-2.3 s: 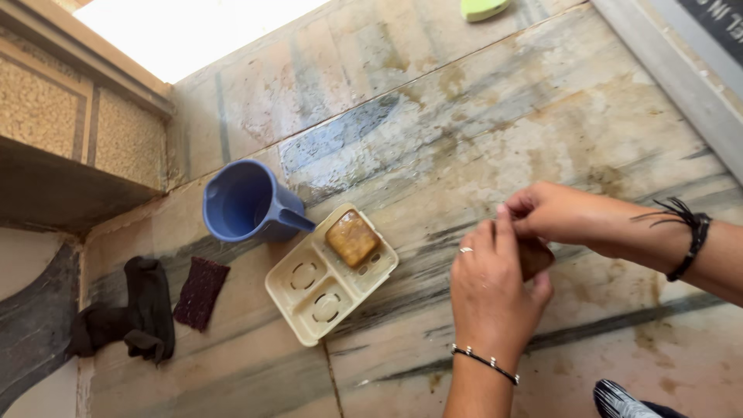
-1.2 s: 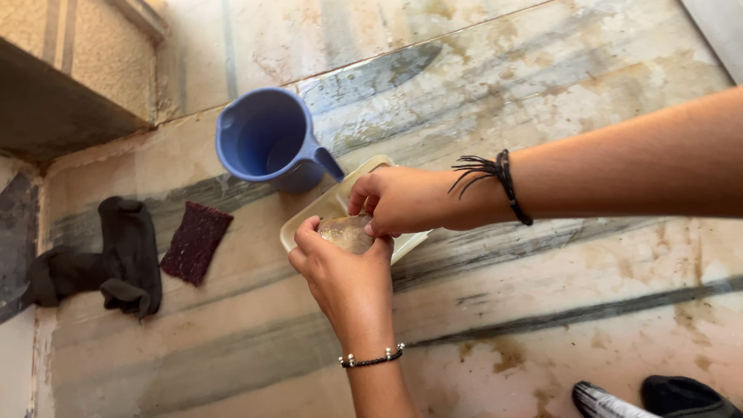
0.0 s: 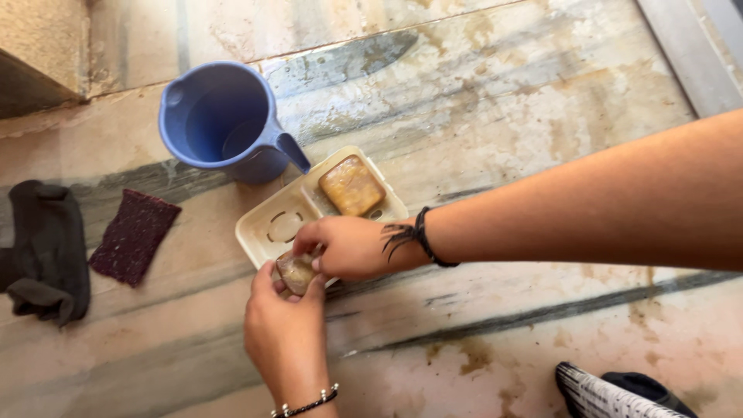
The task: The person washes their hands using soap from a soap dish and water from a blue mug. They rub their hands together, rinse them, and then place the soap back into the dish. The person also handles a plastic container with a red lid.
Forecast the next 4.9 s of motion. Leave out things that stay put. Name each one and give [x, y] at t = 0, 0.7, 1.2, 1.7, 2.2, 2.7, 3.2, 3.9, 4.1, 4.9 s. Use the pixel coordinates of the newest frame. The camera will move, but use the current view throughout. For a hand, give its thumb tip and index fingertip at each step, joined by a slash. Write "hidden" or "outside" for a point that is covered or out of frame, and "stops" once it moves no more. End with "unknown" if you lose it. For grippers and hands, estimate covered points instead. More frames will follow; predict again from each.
dark brown soap bar: [298, 273] [307, 262] [326, 253] [349, 242] stops
left hand: [320, 280]/[273, 267] [314, 274]/[282, 254] [346, 248]/[275, 216] [405, 201]/[337, 152] [427, 189]/[395, 110] [458, 151]/[430, 41] [465, 109]/outside [469, 25]/outside [468, 20]/outside [488, 63]/outside
right hand: [319, 268]/[299, 256] [339, 280]/[304, 275] [352, 253]/[304, 213] [411, 207]/[365, 151] [449, 180]/[418, 99] [460, 138]/[444, 40] [470, 104]/[477, 1] [492, 23]/outside [501, 20]/outside outside

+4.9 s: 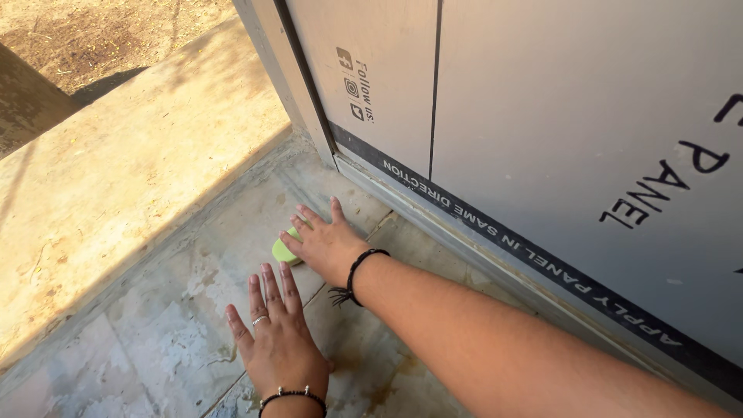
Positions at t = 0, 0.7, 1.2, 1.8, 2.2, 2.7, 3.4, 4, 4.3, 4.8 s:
green soap bar: [290, 246] hidden hidden hidden outside outside hidden outside outside outside
left hand: [322, 363]/[281, 269] [331, 382]/[281, 282] [276, 378]/[262, 347] outside outside outside outside outside outside outside
right hand: [313, 256]/[284, 232] [321, 310]/[303, 286] [295, 349]/[286, 338] [287, 412]/[277, 399] outside outside outside outside outside outside

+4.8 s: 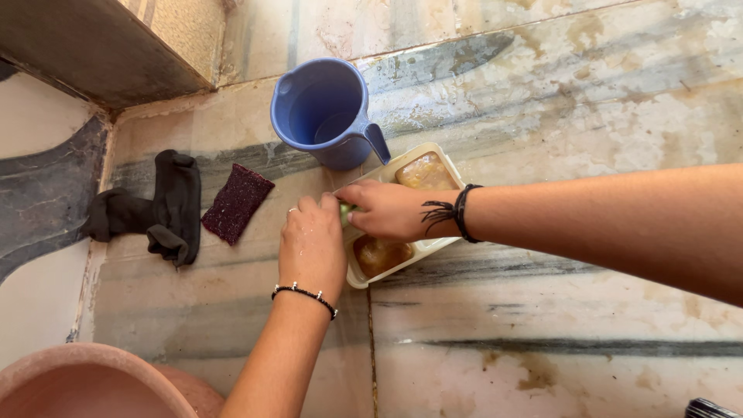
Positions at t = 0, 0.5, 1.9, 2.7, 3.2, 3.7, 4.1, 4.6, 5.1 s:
dark brown soap bar: [382, 253] [382, 253] [382, 253] [382, 253] [368, 256] [360, 244] [354, 171] [333, 29] outside
green soap bar: [345, 211] [346, 203] [352, 202] [352, 202] [340, 212] [326, 183] [308, 108] outside outside
cream plastic soap dish: [395, 217] [395, 217] [395, 217] [387, 215] [375, 222] [371, 204] [362, 137] [346, 35] [352, 7]
amber square soap bar: [425, 175] [425, 175] [425, 175] [425, 175] [429, 180] [452, 152] [480, 31] outside outside
left hand: [325, 228]/[326, 207] [329, 230]/[329, 187] [391, 230]/[322, 207] [351, 211]/[309, 241] [309, 230]/[318, 244] [282, 205]/[302, 208] [254, 140]/[285, 155] [241, 29]/[274, 60] outside/[283, 17]
right hand: [353, 218]/[340, 195] [366, 236]/[336, 193] [399, 222]/[408, 164] [418, 193]/[436, 171] [423, 193]/[430, 172] [429, 150]/[444, 129] [449, 37]/[453, 13] outside outside

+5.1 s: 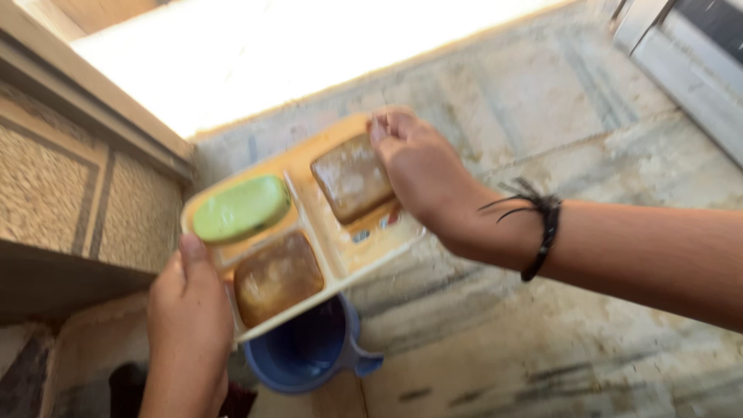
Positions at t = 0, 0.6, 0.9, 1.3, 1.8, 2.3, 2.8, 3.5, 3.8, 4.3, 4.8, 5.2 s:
dark brown soap bar: [277, 279] [301, 243] [341, 178] hidden hidden hidden hidden hidden hidden hidden hidden hidden
green soap bar: [240, 208] [264, 165] [290, 43] hidden hidden hidden hidden hidden hidden hidden hidden hidden
cream plastic soap dish: [305, 223] [346, 205] [432, 111] hidden hidden hidden hidden hidden hidden hidden hidden hidden
amber square soap bar: [353, 178] [403, 143] outside hidden hidden hidden hidden hidden hidden hidden hidden hidden
left hand: [189, 233]/[229, 239] [206, 215]/[237, 253] [205, 154]/[256, 231] unknown
right hand: [375, 125]/[359, 137] [439, 104]/[420, 141] outside unknown

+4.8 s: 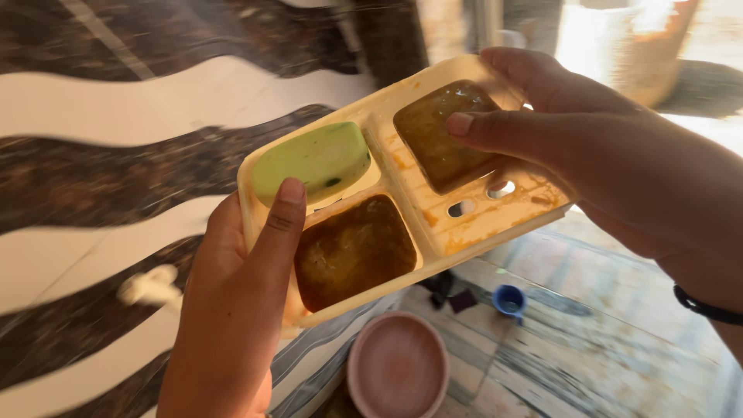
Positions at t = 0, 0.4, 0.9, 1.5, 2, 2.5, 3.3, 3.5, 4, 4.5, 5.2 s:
dark brown soap bar: [354, 252] [166, 365] outside outside outside outside outside outside outside stops
green soap bar: [310, 164] [133, 253] outside outside outside outside outside outside outside stops
cream plastic soap dish: [392, 186] [88, 348] hidden hidden outside outside outside outside outside outside outside
amber square soap bar: [450, 136] [284, 196] [45, 319] outside outside outside outside outside outside stops
left hand: [286, 184]/[305, 185] [63, 300]/[144, 275] outside outside outside outside outside outside outside outside outside
right hand: [460, 123]/[489, 65] [279, 180]/[328, 101] outside/[91, 206] outside outside outside outside outside outside outside outside

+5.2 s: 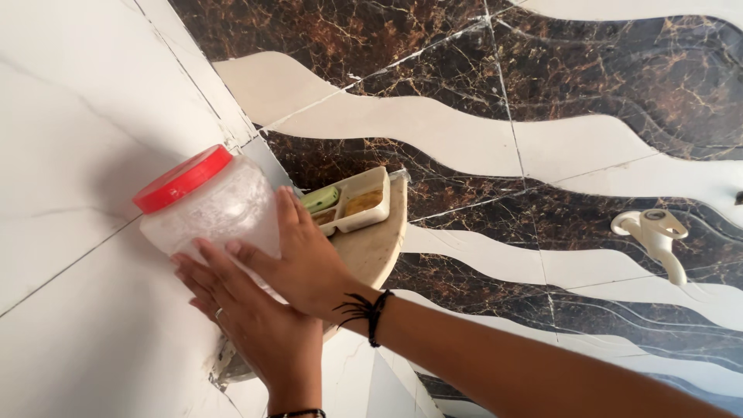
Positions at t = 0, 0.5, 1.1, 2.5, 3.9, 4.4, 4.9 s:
left hand: [306, 260]/[195, 243] [296, 268]/[195, 262] [314, 242]/[261, 240] outside unknown
right hand: [231, 246]/[289, 189] [240, 284]/[308, 198] [311, 260]/[348, 231] unknown

